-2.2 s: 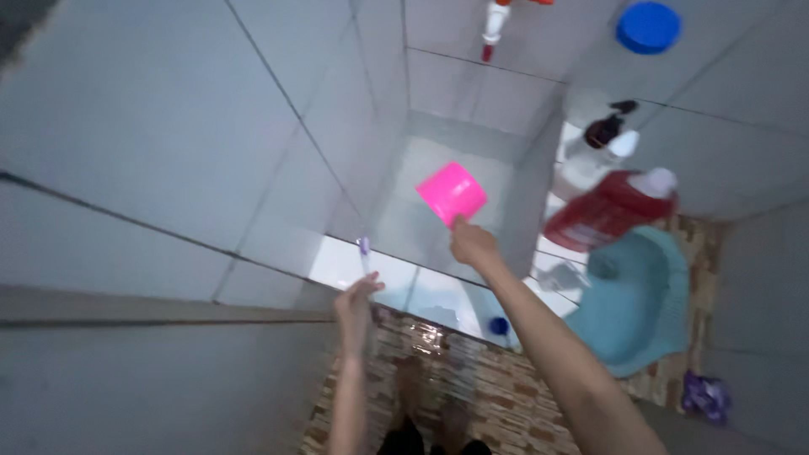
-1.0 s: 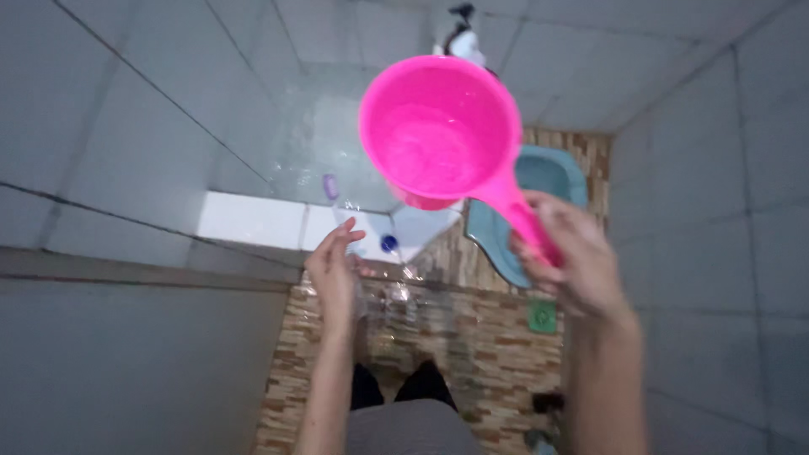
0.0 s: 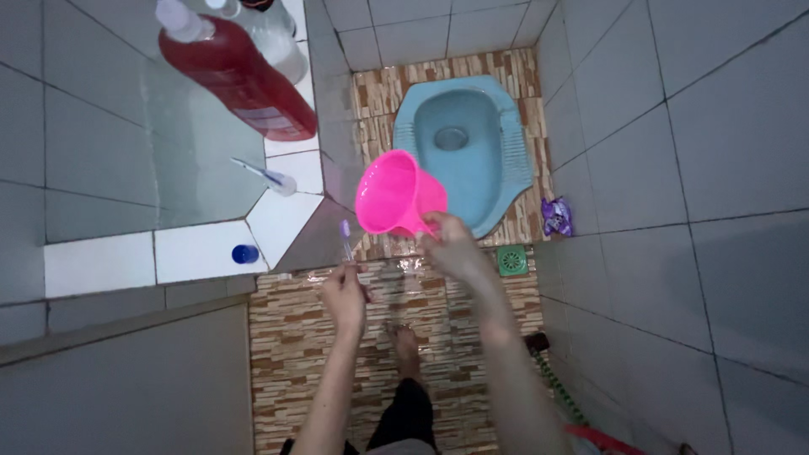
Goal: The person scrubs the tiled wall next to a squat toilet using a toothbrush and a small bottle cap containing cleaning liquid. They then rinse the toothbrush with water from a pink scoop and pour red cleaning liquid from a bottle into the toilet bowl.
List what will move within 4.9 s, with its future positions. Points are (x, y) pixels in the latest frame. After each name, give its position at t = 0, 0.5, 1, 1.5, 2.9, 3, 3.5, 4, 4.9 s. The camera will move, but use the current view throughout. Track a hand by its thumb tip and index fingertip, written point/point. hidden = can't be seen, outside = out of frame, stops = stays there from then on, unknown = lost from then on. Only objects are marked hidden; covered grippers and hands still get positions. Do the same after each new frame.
pink plastic water scoop: (401, 196) (399, 128) (438, 109) (384, 47) (376, 154) (289, 126) (243, 145) (280, 171) (196, 196)
clear toothbrush with purple head: (349, 257) (346, 241) (340, 228) (338, 231) (109, 387) (85, 382) (42, 374) (29, 340) (7, 394)
left hand: (350, 266)/(363, 264) (348, 252)/(361, 250) (344, 244)/(357, 239) (341, 251)/(353, 249) (162, 369)/(178, 355) (143, 367)/(157, 353) (116, 362)/(129, 352) (117, 346)/(128, 340) (89, 360)/(102, 349)
right hand: (420, 237)/(422, 218) (389, 151)/(395, 151) (425, 129)/(428, 126) (383, 83)/(387, 65) (323, 293)/(333, 272) (238, 292)/(242, 269) (217, 183)/(228, 174) (272, 192)/(278, 191) (191, 217)/(191, 229)

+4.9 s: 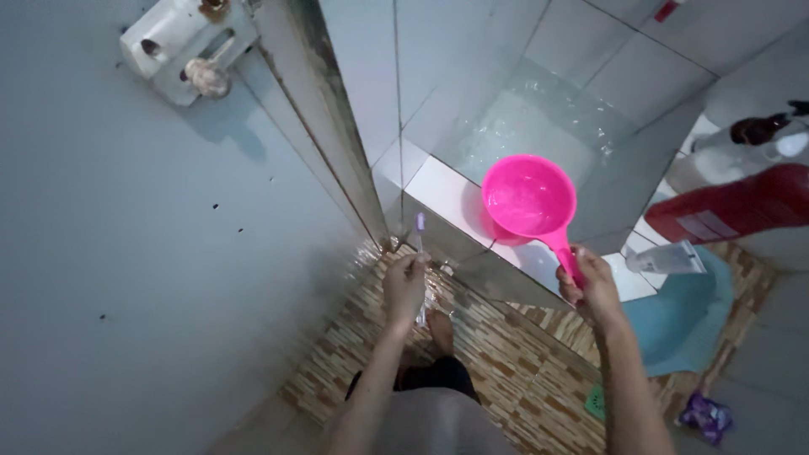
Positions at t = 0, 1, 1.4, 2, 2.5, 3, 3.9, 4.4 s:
pink plastic water scoop: (528, 201) (469, 184) (453, 162) stops
clear toothbrush with purple head: (420, 257) (465, 263) (574, 360) outside (639, 449) (613, 285) (593, 193) (593, 193)
small blue bottle cap: (572, 295) (572, 295) (572, 295) (572, 295) (572, 312) (576, 258) (605, 190) (624, 182)
large red cleaning liquid bottle: (733, 206) (733, 206) (733, 206) (733, 206) (733, 206) (733, 206) (733, 206) (746, 192)
left hand: (421, 257)/(426, 255) (467, 261)/(471, 256) (546, 352)/(549, 342) (557, 310)/(568, 273) (571, 321)/(575, 296) (573, 268)/(578, 243) (605, 202)/(608, 179) (627, 194)/(623, 167)
right hand: (581, 247)/(559, 247) (530, 268)/(523, 265) (559, 381)/(557, 374) outside (587, 436)/(584, 432) (589, 300)/(593, 294) (712, 207)/(806, 199) (706, 198)/(764, 182)

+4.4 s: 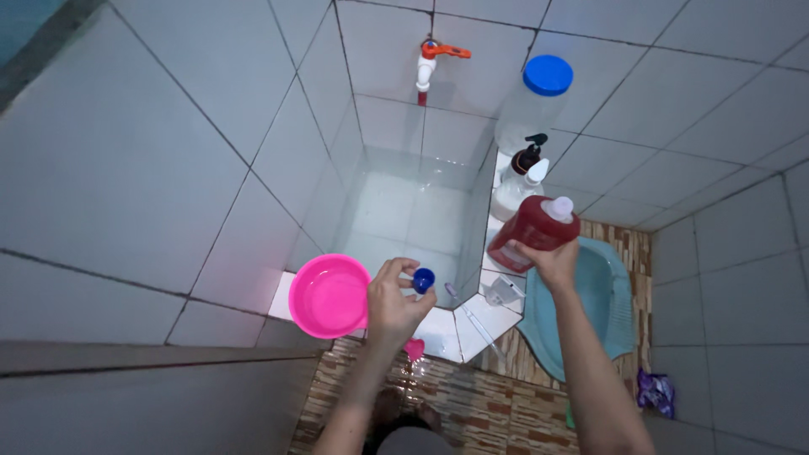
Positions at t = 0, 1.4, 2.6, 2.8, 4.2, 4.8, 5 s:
small blue bottle cap: (423, 279) (485, 305) (486, 311) (486, 312) (481, 310) stops
large red cleaning liquid bottle: (533, 233) (649, 340) (699, 338) (698, 341) stops
left hand: (431, 287)/(418, 266) (482, 331)/(480, 300) (485, 336)/(484, 307) (485, 335)/(485, 305) (482, 332)/(480, 302) stops
right hand: (512, 246)/(546, 215) (604, 339)/(590, 308) (627, 339)/(613, 308) (627, 340)/(616, 308) (639, 348)/(621, 315) (634, 351)/(612, 314) (635, 346)/(614, 315)

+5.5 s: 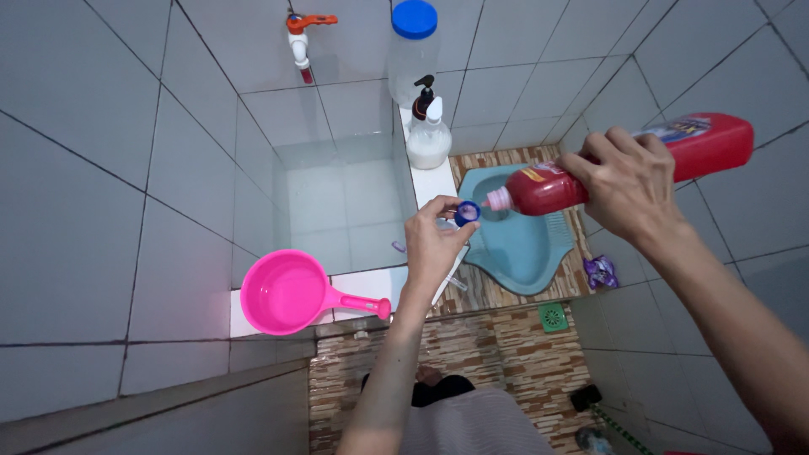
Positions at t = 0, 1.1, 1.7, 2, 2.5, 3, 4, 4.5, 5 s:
small blue bottle cap: (466, 214) (438, 189) (438, 193) (438, 203) stops
large red cleaning liquid bottle: (626, 166) (546, 193) (554, 223) (569, 247) (568, 273) (537, 273) (523, 269) (532, 289) (537, 290)
left hand: (476, 223)/(463, 203) (446, 196)/(434, 180) (442, 190)/(440, 183) (441, 202)/(436, 181) (530, 228)/(528, 221) (516, 261)/(506, 257) (498, 261)/(492, 259) (503, 277)/(497, 273) (504, 286)/(499, 281)
right hand: (588, 183)/(566, 164) (527, 206)/(545, 168) (538, 224)/(559, 209) (554, 247)/(576, 234) (559, 263)/(564, 248) (521, 265)/(523, 261) (509, 259)/(521, 256) (517, 280)/(531, 276) (523, 281)/(535, 278)

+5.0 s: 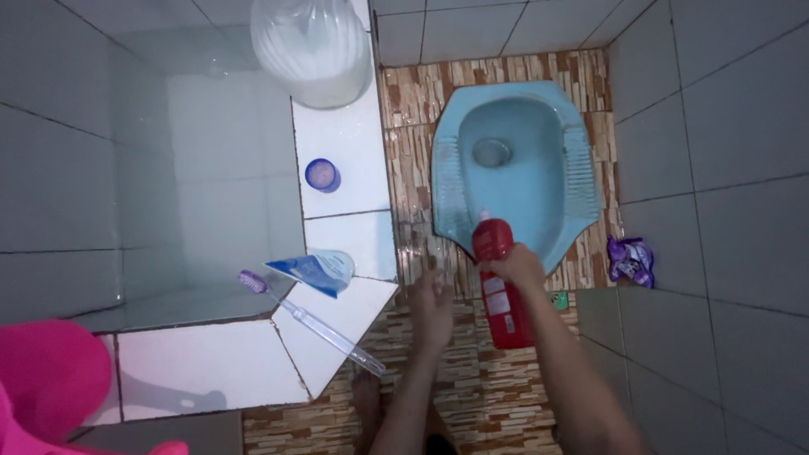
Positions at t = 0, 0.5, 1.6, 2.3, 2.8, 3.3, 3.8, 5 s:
large red cleaning liquid bottle: (502, 283) (507, 316) (500, 241) (502, 207) (509, 180) (517, 125) (522, 131) (562, 105)
left hand: (447, 287)/(443, 275) (451, 299)/(445, 286) (466, 233)/(458, 224) (469, 190)/(458, 176) (465, 179)/(453, 167) (477, 134)/(464, 123) (484, 125)/(470, 117) (515, 113)/(501, 101)
right hand: (482, 270)/(504, 261) (484, 301)/(509, 292) (483, 229)/(503, 216) (484, 198)/(506, 183) (491, 169)/(515, 153) (499, 113)/(524, 98) (506, 120)/(524, 103) (547, 89)/(573, 73)

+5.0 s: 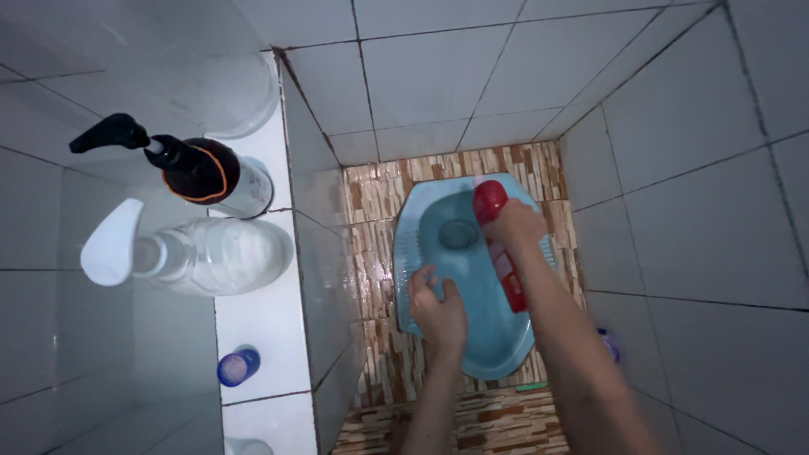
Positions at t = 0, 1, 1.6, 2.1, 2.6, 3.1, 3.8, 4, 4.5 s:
large red cleaning liquid bottle: (503, 245) (577, 249) (605, 293) (605, 291) (612, 321) (612, 324) (621, 336) (621, 362) (624, 377)
left hand: (444, 283)/(432, 267) (477, 267)/(462, 256) (512, 276)/(500, 267) (520, 285)/(510, 275) (521, 294)/(509, 284) (530, 310)/(515, 298) (539, 315)/(525, 303) (538, 318)/(525, 305) (547, 338)/(533, 326)
right hand: (487, 231)/(511, 214) (560, 236)/(583, 222) (583, 269)/(596, 263) (584, 261)/(598, 256) (590, 290)/(599, 282) (592, 295)/(610, 289) (603, 310)/(626, 303) (601, 333)/(616, 321) (606, 346)/(625, 336)

